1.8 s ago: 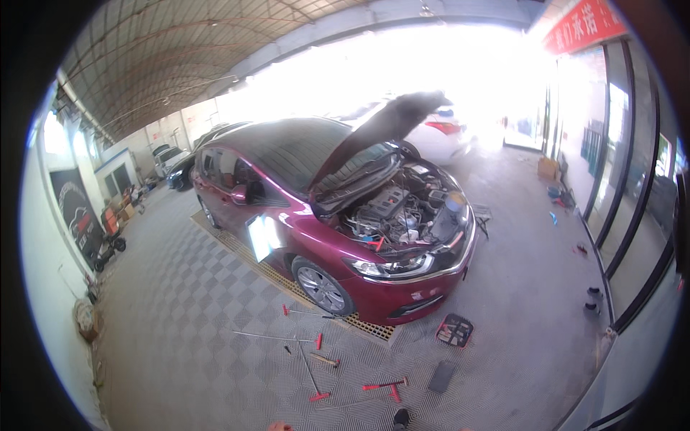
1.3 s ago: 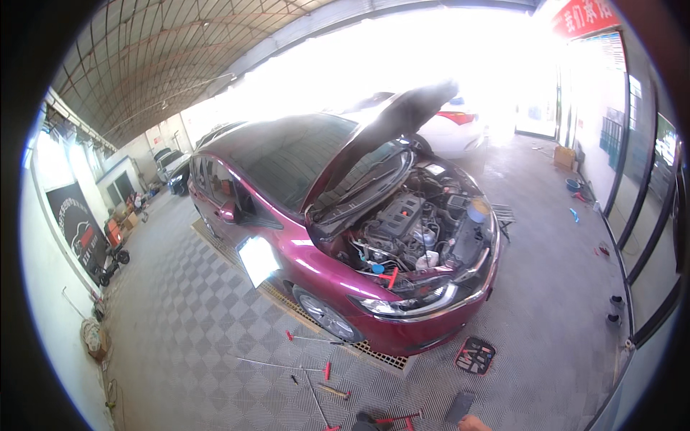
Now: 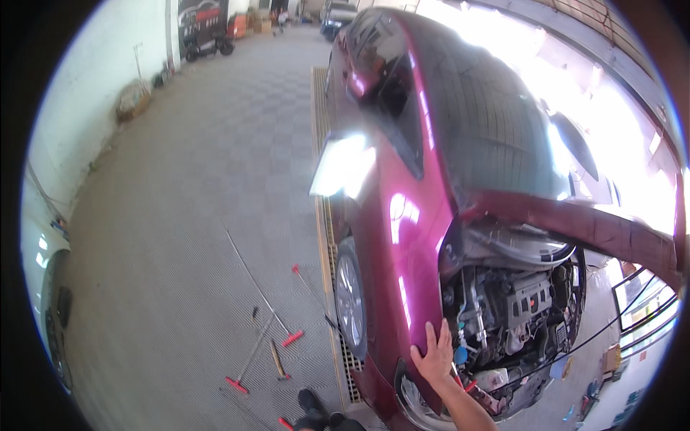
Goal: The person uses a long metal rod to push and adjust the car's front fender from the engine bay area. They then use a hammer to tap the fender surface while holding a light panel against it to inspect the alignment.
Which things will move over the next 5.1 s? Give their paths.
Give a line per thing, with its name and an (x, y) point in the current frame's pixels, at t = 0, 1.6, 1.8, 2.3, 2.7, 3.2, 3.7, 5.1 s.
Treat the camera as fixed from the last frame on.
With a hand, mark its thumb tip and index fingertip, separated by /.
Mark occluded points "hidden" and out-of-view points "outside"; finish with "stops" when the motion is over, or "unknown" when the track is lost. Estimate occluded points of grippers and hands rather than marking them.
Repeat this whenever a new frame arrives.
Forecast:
long metal rod with red T-handle: (461, 381) (478, 352) (484, 350) (477, 355) (482, 352) (498, 302) (505, 289) (508, 293)
left hand: outside (461, 332)/(463, 317) (468, 334)/(460, 315) (455, 344)/(455, 321) (456, 341)/(453, 326) (470, 286)/(464, 274) (463, 271)/(459, 264) (461, 270)/(461, 265)
right hand: (415, 349)/(430, 324) (479, 367)/(485, 361) (488, 362)/(490, 361) (479, 371)/(483, 372) (496, 370)/(504, 367) (540, 328)/(533, 326) (571, 321)/(558, 318) (555, 317)/(550, 316)

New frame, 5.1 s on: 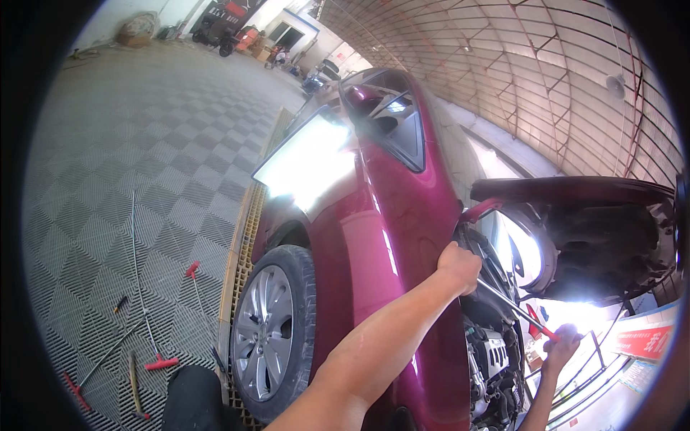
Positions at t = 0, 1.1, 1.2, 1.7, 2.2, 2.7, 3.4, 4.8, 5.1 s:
right hand: (572, 322)/(562, 329) (578, 336)/(555, 345) (575, 346)/(551, 352) (577, 341)/(554, 351) (581, 332)/(556, 342) (576, 337)/(557, 345) (580, 329)/(560, 337) (582, 328)/(563, 336) (585, 325)/(566, 336)

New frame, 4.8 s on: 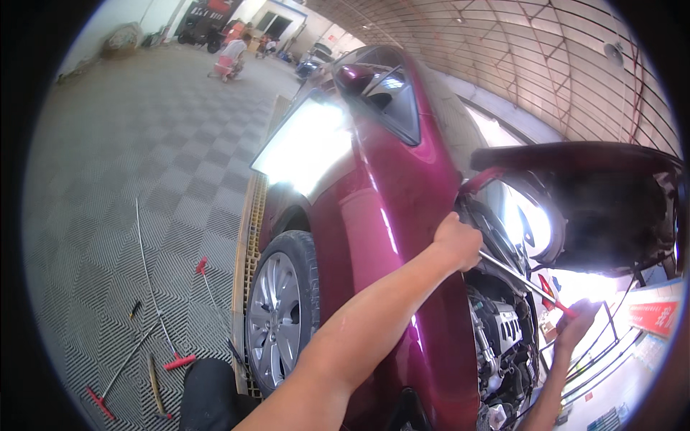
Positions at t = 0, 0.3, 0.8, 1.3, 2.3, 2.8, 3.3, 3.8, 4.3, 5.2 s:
long metal rod with red T-handle: (525, 281) (523, 281) (523, 278) (522, 284) (521, 280) (522, 300) (524, 291) stops
left hand: (472, 261)/(461, 254) (474, 259)/(460, 250) (474, 257)/(462, 248) (468, 257)/(458, 250) (467, 255)/(458, 250) (458, 259)/(452, 256) (460, 258)/(455, 251) (466, 258)/(461, 251) (469, 257)/(461, 251) (457, 258)/(453, 256)
right hand: (591, 302)/(572, 311) (594, 300)/(575, 310) (598, 295)/(576, 306) (593, 302)/(570, 315) (592, 299)/(568, 308) (596, 332)/(577, 336) (595, 319)/(578, 323) (598, 327)/(577, 328) (599, 323)/(573, 328) (594, 319)/(576, 323)

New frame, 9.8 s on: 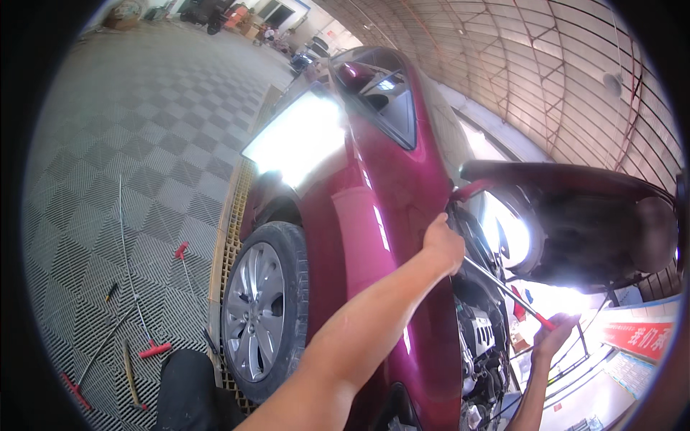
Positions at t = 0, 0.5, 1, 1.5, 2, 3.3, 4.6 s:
long metal rod with red T-handle: (508, 292) (506, 291) (506, 293) (500, 290) (499, 304) (504, 304) (500, 300)
right hand: (576, 318)/(555, 324) (576, 317)/(554, 323) (574, 319)/(551, 326) (568, 316)/(546, 323) (564, 335)/(542, 341) (570, 335)/(552, 343) (568, 328)/(546, 338)

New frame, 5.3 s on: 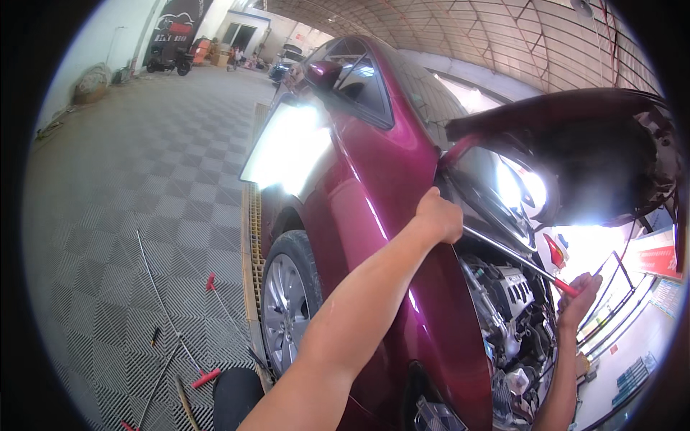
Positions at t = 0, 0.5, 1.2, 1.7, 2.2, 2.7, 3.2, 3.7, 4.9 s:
right hand: (598, 281)/(575, 293) (599, 277)/(576, 290) (603, 283)/(582, 291) (602, 275)/(579, 287) (605, 284)/(581, 292) (605, 278)/(581, 287) (604, 285)/(581, 291) (603, 277)/(580, 286) (602, 273)/(582, 280)

